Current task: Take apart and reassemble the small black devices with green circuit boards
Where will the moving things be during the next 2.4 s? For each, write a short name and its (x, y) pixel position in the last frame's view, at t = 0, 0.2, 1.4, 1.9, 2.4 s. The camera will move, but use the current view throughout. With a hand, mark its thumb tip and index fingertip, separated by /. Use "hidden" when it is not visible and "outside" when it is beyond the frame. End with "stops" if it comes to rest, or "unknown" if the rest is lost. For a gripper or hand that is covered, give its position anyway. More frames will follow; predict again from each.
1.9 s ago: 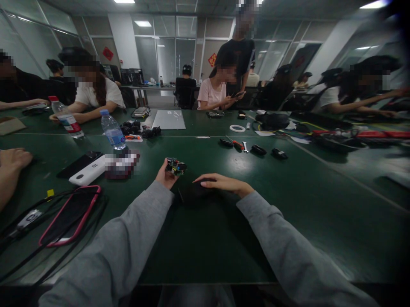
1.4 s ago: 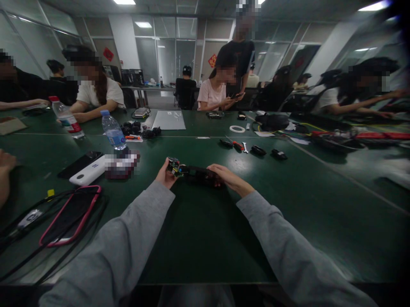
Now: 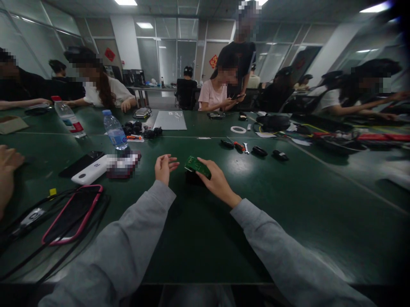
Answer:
green circuit board: (198, 167) (199, 169) hidden hidden (266, 157)
black plastic device casing: (195, 178) (194, 179) hidden hidden (265, 163)
left hand: (169, 155)/(171, 156) (168, 157)/(169, 157) (172, 162)/(174, 162) (172, 162)/(174, 162) (176, 163)/(177, 162)

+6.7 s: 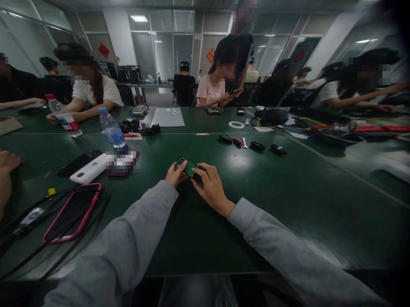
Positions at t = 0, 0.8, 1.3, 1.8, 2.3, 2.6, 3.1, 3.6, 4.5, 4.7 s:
green circuit board: (188, 168) (194, 171) (193, 168) (196, 167) (193, 166) (194, 167) (194, 168) (194, 168) (198, 171) (197, 171)
black plastic device casing: (192, 174) (200, 171) (200, 167) (202, 165) (200, 164) (200, 165) (200, 165) (201, 166) (203, 167) (203, 168)
left hand: (186, 161)/(184, 162) (192, 167)/(187, 158) (190, 163)/(191, 162) (195, 171)/(192, 162) (194, 170)/(189, 162) (194, 169)/(189, 162) (194, 170)/(188, 163) (196, 171)/(188, 163) (192, 166)/(188, 159) (192, 166)/(189, 159)
right hand: (195, 179)/(193, 169) (204, 166)/(198, 169) (205, 166)/(203, 161) (206, 165)/(202, 163) (204, 165)/(201, 162) (204, 166)/(201, 162) (204, 167)/(201, 162) (205, 166)/(201, 162) (205, 165)/(202, 166) (204, 166)/(201, 166)

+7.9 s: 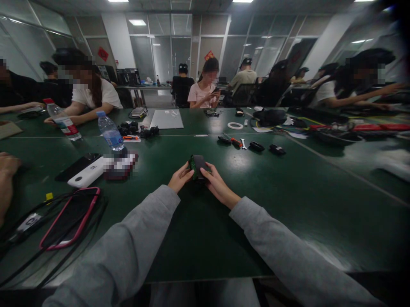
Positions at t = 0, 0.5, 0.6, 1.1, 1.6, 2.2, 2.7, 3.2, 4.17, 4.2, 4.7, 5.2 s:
green circuit board: (192, 167) (191, 167) (192, 167) (187, 168) (185, 167) (185, 168) stops
left hand: (194, 171)/(189, 161) (195, 173)/(189, 161) (196, 173)/(190, 161) (193, 170)/(192, 164) (192, 169)/(190, 164) (192, 170)/(187, 164) (192, 170)/(186, 164) (192, 170)/(186, 164) (184, 164)/(183, 162) stops
right hand: (203, 169)/(203, 163) (202, 170)/(203, 163) (202, 170)/(204, 163) (198, 174)/(201, 165) (198, 175)/(198, 164) (198, 175)/(198, 163) (198, 174)/(199, 164) (198, 174)/(199, 164) (210, 163)/(209, 162) (209, 164)/(209, 161) stops

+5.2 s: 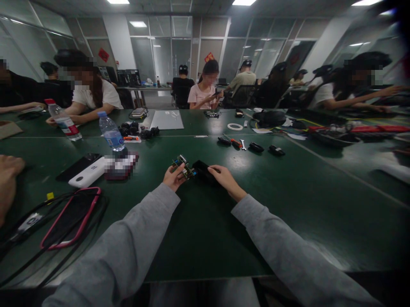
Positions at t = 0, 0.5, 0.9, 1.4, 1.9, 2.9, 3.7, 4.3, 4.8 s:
green circuit board: (183, 168) (184, 168) (186, 160) (209, 158) (205, 165) hidden hidden (184, 172) (187, 173)
black plastic device casing: (203, 171) (204, 169) (214, 173) (214, 173) (201, 172) hidden hidden (188, 181) (195, 178)
left hand: (184, 165)/(181, 163) (180, 162)/(181, 163) (183, 160)/(181, 160) (192, 165)/(192, 158) (179, 162)/(179, 158) (184, 167)/(183, 163) (186, 169)/(185, 166) (187, 167)/(181, 163) (184, 165)/(181, 163)
right hand: (209, 168)/(206, 168) (204, 170)/(202, 160) (194, 180)/(188, 162) (209, 164)/(216, 148) (207, 169)/(206, 157) unknown

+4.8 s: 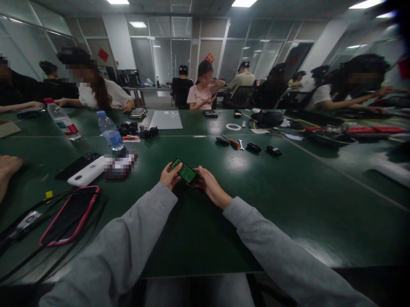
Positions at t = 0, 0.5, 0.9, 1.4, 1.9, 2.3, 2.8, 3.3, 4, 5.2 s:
black plastic device casing: (192, 177) (191, 172) (194, 169) (190, 168) (192, 168) (205, 161) (201, 163) (198, 165) (201, 171) (199, 169)
left hand: (182, 164)/(179, 162) (183, 163)/(189, 163) (188, 166)/(187, 162) (191, 171)/(187, 164) (190, 169)/(186, 163) (187, 167)/(184, 162) (184, 165)/(183, 162) stops
right hand: (199, 168)/(194, 171) (195, 171)/(192, 166) (197, 170)/(198, 161) (194, 175)/(193, 163) (197, 172)/(197, 161) (201, 167)/(210, 156) (205, 164)/(204, 164) (205, 165)/(204, 163) (207, 165)/(206, 165) (195, 177)/(194, 173)

